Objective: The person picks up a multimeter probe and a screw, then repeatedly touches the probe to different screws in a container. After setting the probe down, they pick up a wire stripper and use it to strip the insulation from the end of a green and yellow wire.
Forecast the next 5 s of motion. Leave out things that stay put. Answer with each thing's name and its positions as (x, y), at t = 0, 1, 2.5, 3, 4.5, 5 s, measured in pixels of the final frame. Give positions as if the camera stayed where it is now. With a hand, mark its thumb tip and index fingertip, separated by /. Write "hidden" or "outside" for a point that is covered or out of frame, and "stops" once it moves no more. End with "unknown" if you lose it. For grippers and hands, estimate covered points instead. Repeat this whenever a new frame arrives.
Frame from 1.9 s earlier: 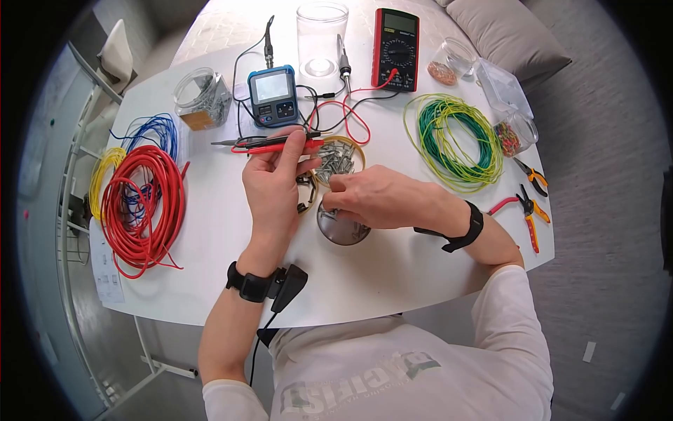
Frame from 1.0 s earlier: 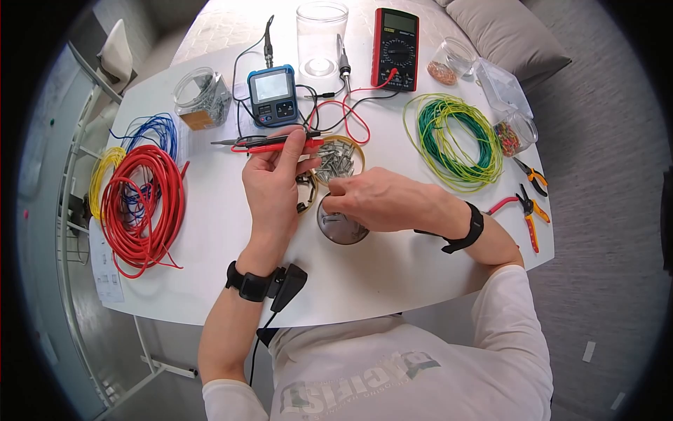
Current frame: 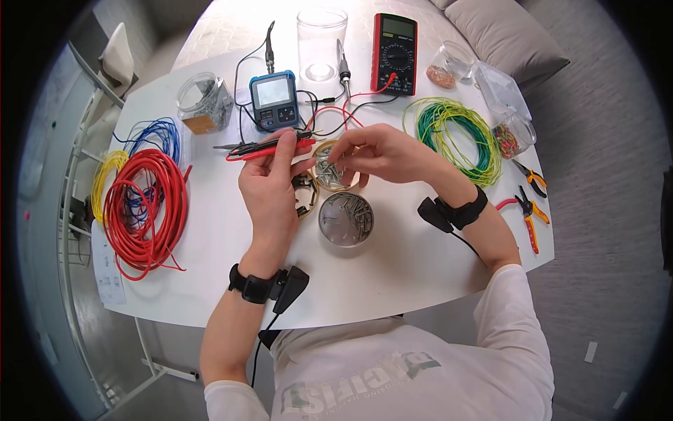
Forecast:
small silver screw: (340, 161) (336, 148) hidden hidden hidden hidden
left hand: (288, 135)/(293, 130) (305, 139)/(310, 136) (295, 137)/(299, 134) (293, 137)/(298, 133) (302, 140)/(306, 135) (300, 139)/(305, 135)
right hand: (346, 166)/(334, 165) (355, 150)/(325, 135) (345, 224)/(341, 219) (347, 215)/(334, 208) (347, 138)/(323, 130) (347, 137)/(324, 128)

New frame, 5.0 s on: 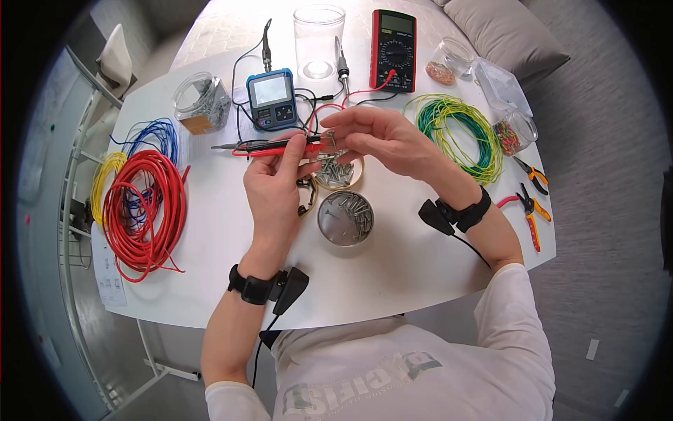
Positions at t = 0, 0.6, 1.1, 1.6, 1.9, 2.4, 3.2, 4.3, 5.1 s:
right hand: (345, 135)/(322, 126) (341, 212)/(338, 204) (347, 221)/(339, 214) (343, 197)/(333, 192) (344, 150)/(331, 149) (355, 144)/(323, 138) (350, 141)/(323, 128) (357, 222)/(357, 218) (350, 151)/(323, 137)

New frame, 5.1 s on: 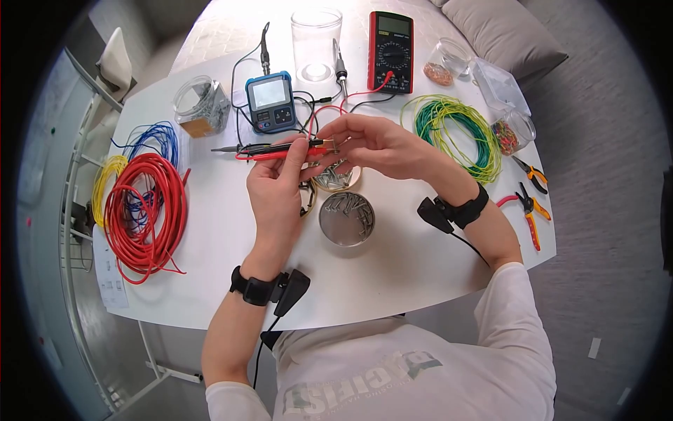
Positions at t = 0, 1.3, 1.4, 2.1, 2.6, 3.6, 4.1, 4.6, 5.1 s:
right hand: (347, 153)/(321, 140) (349, 143)/(333, 125) (348, 146)/(337, 133) (344, 218)/(348, 205) (349, 175)/(334, 171) (346, 120)/(324, 132) (343, 124)/(323, 135) (343, 124)/(323, 133) (340, 151)/(338, 151)

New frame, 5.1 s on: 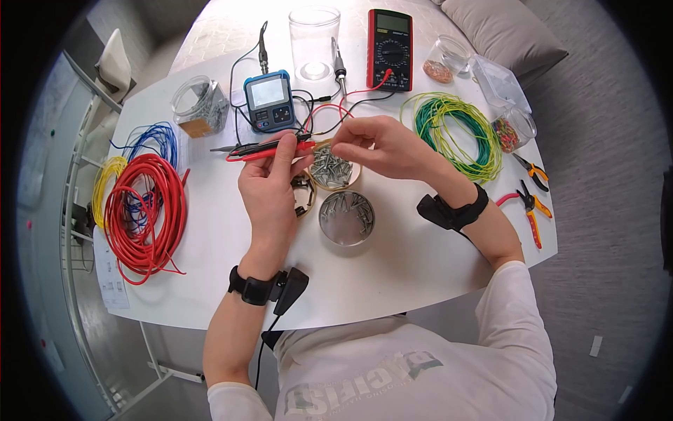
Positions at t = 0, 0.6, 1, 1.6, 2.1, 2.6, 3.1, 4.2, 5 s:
left hand: (288, 137)/(294, 132) (290, 138)/(296, 133) (291, 139)/(296, 134) (286, 137)/(292, 133) (296, 139)/(299, 133) (302, 141)/(305, 133) (301, 141)/(303, 134) (289, 138)/(294, 132) (286, 137)/(291, 132)
right hand: (339, 150)/(337, 149) (343, 212)/(345, 204) (345, 212)/(348, 205) (343, 182)/(322, 178) (344, 121)/(326, 122) (342, 125)/(323, 127) (342, 125)/(322, 126) (345, 215)/(338, 208) (343, 202)/(326, 203)

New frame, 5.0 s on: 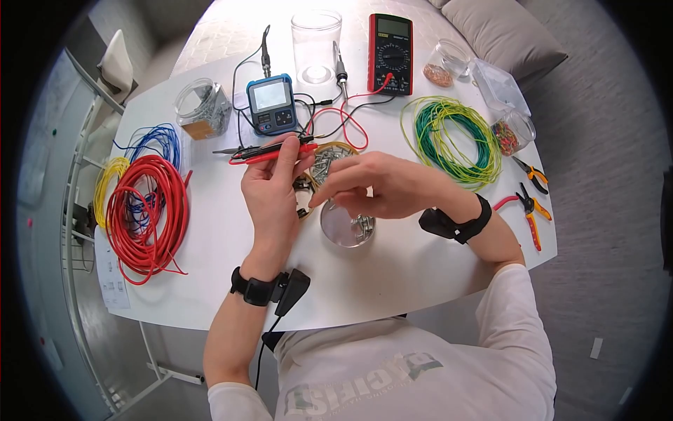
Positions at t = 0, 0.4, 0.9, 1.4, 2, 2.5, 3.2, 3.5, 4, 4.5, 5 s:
red and black multimeter probes: (278, 152) (282, 151) (291, 152) (290, 151) (287, 150) (281, 151) (273, 151) (291, 151) (291, 152) (291, 152) (275, 150)
left hand: (289, 140)/(293, 135) (294, 141)/(298, 136) (304, 144)/(307, 136) (304, 144)/(305, 135) (301, 144)/(304, 136) (294, 141)/(299, 135) (285, 139)/(290, 133) (301, 143)/(305, 137) (303, 144)/(307, 137) (303, 143)/(305, 136) (289, 139)/(294, 134)
right hand: (344, 204)/(328, 205) (345, 132)/(330, 130) (339, 140)/(321, 136) (342, 136)/(322, 135) (343, 132)/(325, 133) (349, 177)/(345, 173) (352, 163)/(338, 162) (349, 148)/(324, 139) (354, 154)/(325, 141) (353, 153)/(325, 140) (356, 171)/(345, 168)

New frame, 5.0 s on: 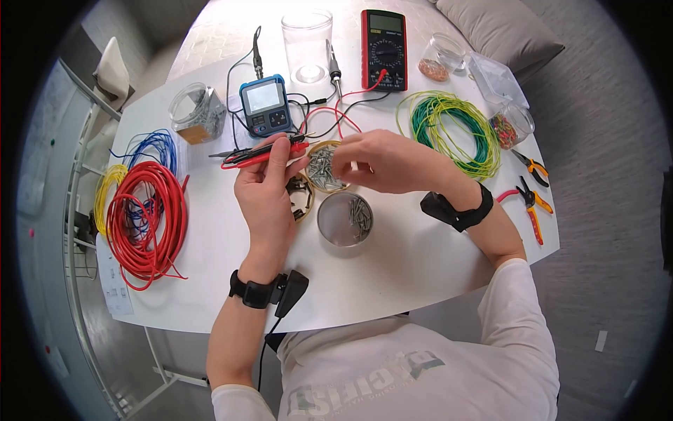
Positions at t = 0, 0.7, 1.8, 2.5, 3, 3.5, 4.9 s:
red and black multimeter probes: (268, 153) (272, 153) (264, 153) (260, 150) (282, 152) (282, 151) (270, 152)
left hand: (281, 141)/(286, 135) (284, 142)/(289, 136) (278, 142)/(284, 136) (272, 140)/(277, 133) (294, 144)/(299, 138) (296, 144)/(302, 138) (281, 141)/(287, 136)
right hand: (350, 171)/(339, 167) (354, 207)/(355, 200) (338, 217)/(332, 210) (341, 132)/(325, 129) (340, 137)/(315, 137) (341, 140)/(315, 139) (352, 211)/(350, 205)

